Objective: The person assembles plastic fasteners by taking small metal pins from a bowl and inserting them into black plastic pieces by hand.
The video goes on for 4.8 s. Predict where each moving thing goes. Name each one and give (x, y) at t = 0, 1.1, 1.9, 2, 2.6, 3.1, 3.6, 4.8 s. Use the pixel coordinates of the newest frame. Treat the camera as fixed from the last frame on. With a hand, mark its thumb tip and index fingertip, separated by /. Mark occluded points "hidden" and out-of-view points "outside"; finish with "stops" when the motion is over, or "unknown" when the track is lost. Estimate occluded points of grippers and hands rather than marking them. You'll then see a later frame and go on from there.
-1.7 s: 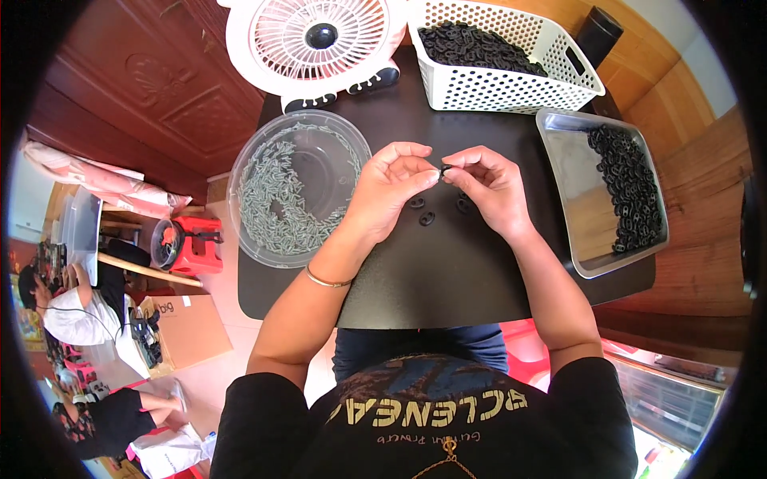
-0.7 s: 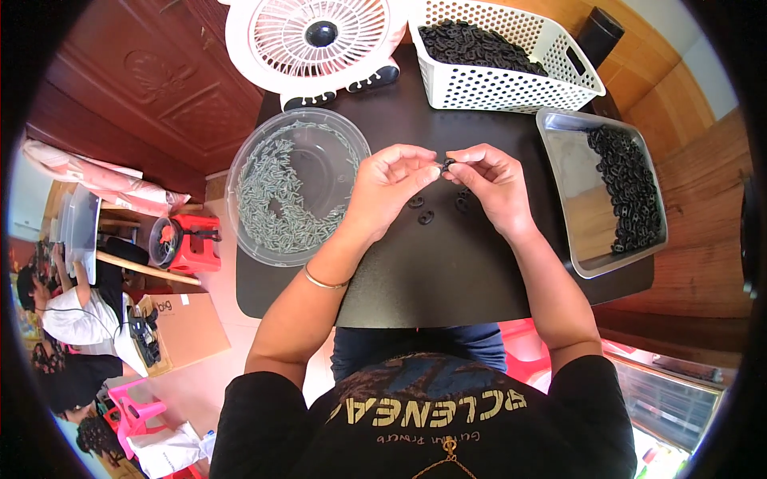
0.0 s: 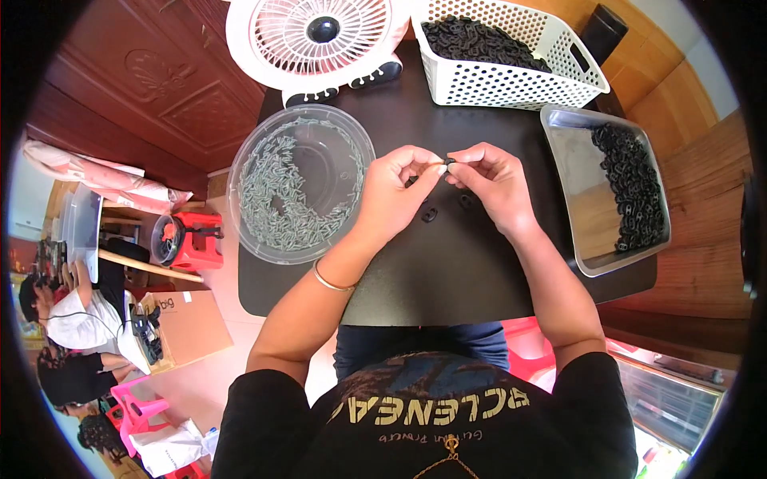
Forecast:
black oval plastic piece: (449, 164) (463, 153) (450, 163) (450, 163) (448, 171) (444, 167) (450, 178) hidden
black oval plastic piece: hidden (425, 172) (442, 164) (442, 164) (441, 167) (439, 169) (447, 179) hidden
left hand: (442, 163)/(442, 163) (426, 176)/(426, 164) (442, 169)/(445, 151) (440, 167)/(444, 151) (441, 170)/(444, 154) (435, 162)/(442, 149) (437, 172)/(430, 162) (426, 198)/(428, 186)
right hand: (459, 164)/(456, 157) (467, 156)/(463, 144) (457, 166)/(456, 156) (457, 166)/(457, 158) (456, 168)/(459, 163) (450, 175)/(452, 153) (446, 186)/(445, 167) (478, 190)/(472, 182)

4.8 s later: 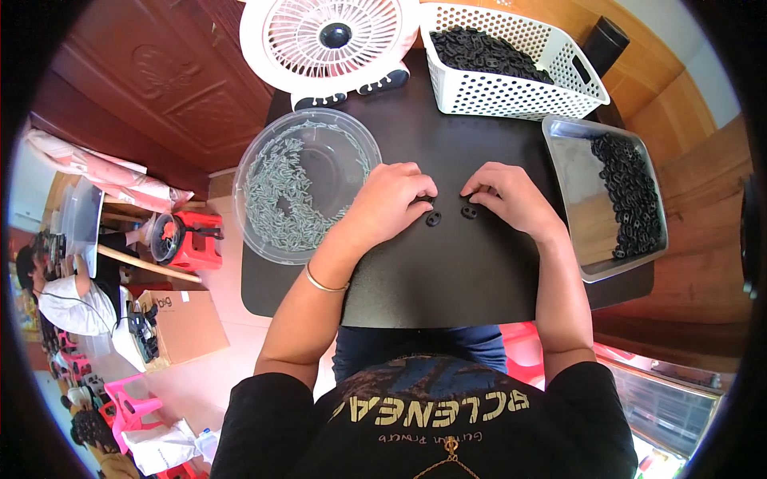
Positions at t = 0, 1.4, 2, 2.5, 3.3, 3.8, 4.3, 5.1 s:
black oval plastic piece: (467, 198) (469, 169) (471, 165) (471, 165) (471, 165) (465, 164) stops
left hand: (430, 203)/(432, 192) (342, 167)/(342, 159) (357, 191)/(354, 187) (350, 193)/(354, 186) (363, 187)/(362, 182) (447, 164)/(446, 157) (449, 168)/(443, 141) (448, 162)/(450, 164)
right hand: (480, 196)/(475, 188) (476, 169)/(476, 162) (479, 167)/(477, 159) unknown

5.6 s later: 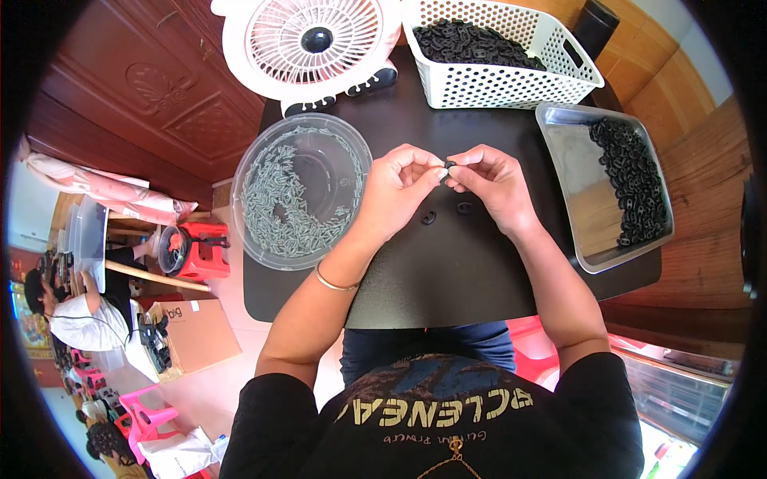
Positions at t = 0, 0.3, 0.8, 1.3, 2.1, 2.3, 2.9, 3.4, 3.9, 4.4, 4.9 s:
black oval plastic piece: (449, 166) (452, 162) (448, 168) (464, 153) (451, 166) (451, 166) (451, 169) (448, 174) (450, 178) hidden hidden
left hand: (445, 164)/(443, 163) (438, 158)/(441, 165) (439, 167)/(437, 164) (426, 190)/(429, 178) (441, 168)/(445, 151) (441, 166)/(443, 151) (442, 169)/(444, 154) (437, 165)/(438, 154) (441, 172)/(431, 166) (338, 180)/(329, 171) (330, 168)/(331, 164)
right hand: (459, 166)/(456, 160) (461, 163)/(458, 155) (458, 167)/(452, 159) (469, 153)/(465, 145) (457, 169)/(457, 161) (459, 168)/(460, 162) (460, 171)/(464, 166) (451, 184)/(448, 159) (453, 186)/(449, 169) (473, 33)/(484, 9) (466, 207)/(456, 192)

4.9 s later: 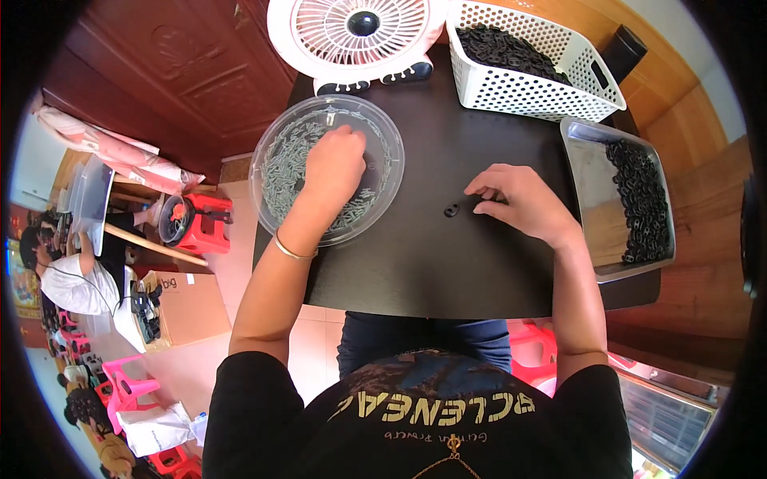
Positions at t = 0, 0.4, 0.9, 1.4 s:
black oval plastic piece: (452, 211) (448, 204) (465, 179) (465, 179)
left hand: (356, 150)/(357, 147) (413, 143)/(412, 138) (403, 137)/(405, 126) (414, 144)/(416, 129)
right hand: (488, 204)/(480, 188) (461, 206)/(458, 196) (492, 174)/(492, 164) (631, 171)/(625, 163)

